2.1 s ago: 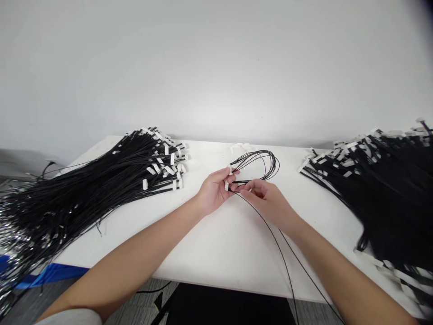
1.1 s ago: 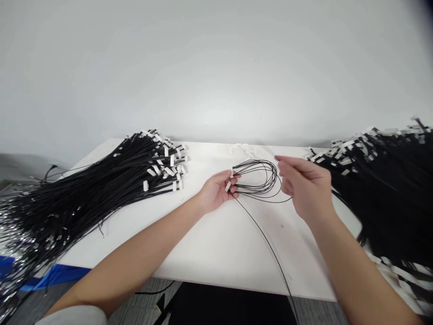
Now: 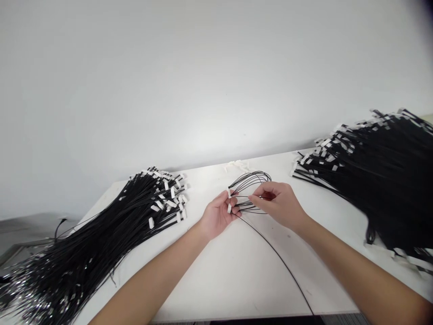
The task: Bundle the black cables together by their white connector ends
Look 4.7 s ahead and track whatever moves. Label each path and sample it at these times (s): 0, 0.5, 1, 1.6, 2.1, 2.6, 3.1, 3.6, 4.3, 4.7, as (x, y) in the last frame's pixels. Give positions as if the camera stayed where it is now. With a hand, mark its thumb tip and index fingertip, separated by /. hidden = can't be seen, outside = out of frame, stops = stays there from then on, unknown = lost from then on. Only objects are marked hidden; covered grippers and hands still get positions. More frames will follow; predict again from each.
right hand: (255, 198)/(258, 203) (254, 198)/(257, 204) (251, 202)/(252, 209) (253, 203)/(252, 211) (249, 201)/(250, 209) (244, 202)/(248, 208) (248, 198)/(246, 201) (238, 218)/(238, 211) (267, 189)/(251, 189) (246, 199)/(256, 210)

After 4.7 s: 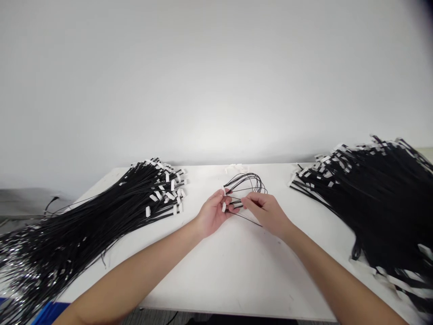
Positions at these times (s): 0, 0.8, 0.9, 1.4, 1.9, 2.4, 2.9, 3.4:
black cable harness with white connectors: (248, 188) (249, 189) (249, 190) (254, 192) (253, 191) (254, 202) (283, 194) outside
left hand: (224, 191)/(229, 192) (223, 191)/(229, 192) (225, 192)/(231, 192) (229, 195)/(238, 198) (229, 195)/(238, 197) (236, 206)/(240, 203) (243, 208)/(243, 198) (242, 211)/(247, 206)
right hand: (244, 200)/(251, 212) (248, 197)/(254, 209) (250, 198)/(257, 207) (246, 203)/(248, 208) (245, 203)/(247, 205) (255, 193)/(256, 192) (369, 159)/(334, 172) outside/(407, 140)

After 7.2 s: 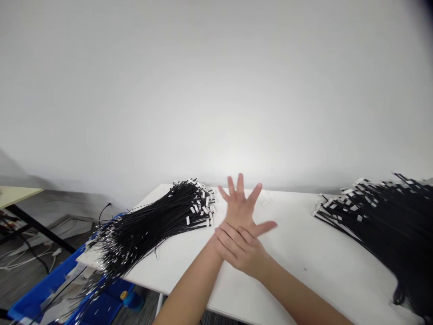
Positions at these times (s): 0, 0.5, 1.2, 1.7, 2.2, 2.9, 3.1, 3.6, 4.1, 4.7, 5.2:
black cable harness with white connectors: hidden hidden (141, 162) (247, 231) (269, 259) (268, 255) (268, 253) (267, 258) (265, 259) (266, 268) (266, 268)
small white connector housing: hidden hidden hidden hidden hidden hidden hidden (260, 199) (264, 200) (267, 208) (267, 210)
left hand: (284, 227)/(262, 188) (180, 199)/(181, 195) (176, 164)/(184, 155) (269, 197)/(265, 197) (271, 211)/(269, 211) (264, 183)/(265, 181) (272, 190)/(273, 191) (258, 204)/(265, 196) (262, 197)/(265, 199) (265, 206)/(267, 210) (264, 210)/(265, 210)
right hand: (222, 247)/(215, 243) (259, 215)/(258, 197) (259, 217)/(256, 207) (284, 193)/(275, 192) (270, 210)/(272, 215) (271, 217)/(274, 220) (271, 217)/(274, 218) (271, 217)/(275, 218) (267, 211)/(266, 205) (267, 211)/(266, 209) (267, 212)/(269, 211)

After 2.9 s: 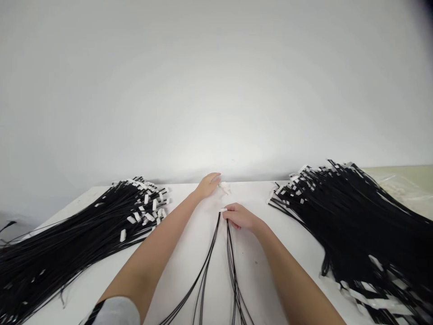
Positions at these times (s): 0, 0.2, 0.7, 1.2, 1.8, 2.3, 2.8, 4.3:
black cable harness with white connectors: (220, 262) (221, 259) (218, 266) (217, 268) (217, 281) (216, 280) (216, 271) (212, 271)
small white connector housing: hidden hidden (216, 197) (218, 200) (221, 209) (220, 211) (221, 209) (215, 205)
left hand: (221, 179)/(223, 176) (229, 185)/(230, 186) (213, 203)/(221, 194) (215, 197)/(219, 199) (217, 208)/(220, 211) (217, 212)/(219, 211) (218, 208)/(216, 209) (215, 203)/(216, 208)
right hand: (226, 217)/(229, 219) (226, 216)/(229, 218) (226, 217)/(229, 218) (221, 211)/(222, 204) (220, 213)/(220, 209) (220, 214)/(223, 212) (224, 212)/(224, 211) (279, 180)/(274, 183)

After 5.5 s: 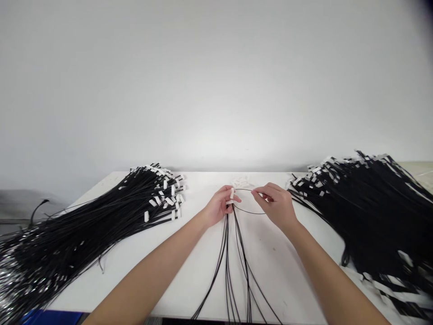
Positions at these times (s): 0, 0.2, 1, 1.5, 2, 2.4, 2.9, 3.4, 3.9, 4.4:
right hand: (257, 193)/(254, 195) (257, 195)/(253, 193) (243, 208)/(238, 211) (244, 207)/(237, 209) (244, 210)/(235, 211) (257, 186)/(252, 190) (294, 170)/(283, 177) (253, 197)/(252, 211) stops

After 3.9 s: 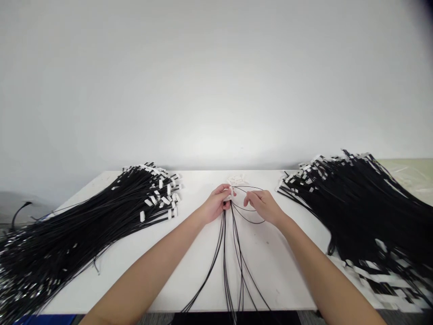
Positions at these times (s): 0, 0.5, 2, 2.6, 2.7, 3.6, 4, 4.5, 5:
small white connector housing: (231, 190) (232, 191) (238, 198) (229, 190) stops
left hand: (232, 188)/(232, 189) (232, 189)/(232, 189) (238, 197)/(240, 197) (230, 188)/(230, 191) stops
right hand: (249, 193)/(247, 207) (248, 195)/(246, 210) (243, 198)/(243, 206) (239, 211)/(238, 217) (240, 210)/(241, 220) (237, 202)/(237, 210) (267, 179)/(262, 181) (309, 167)/(301, 165) (247, 194)/(247, 204)

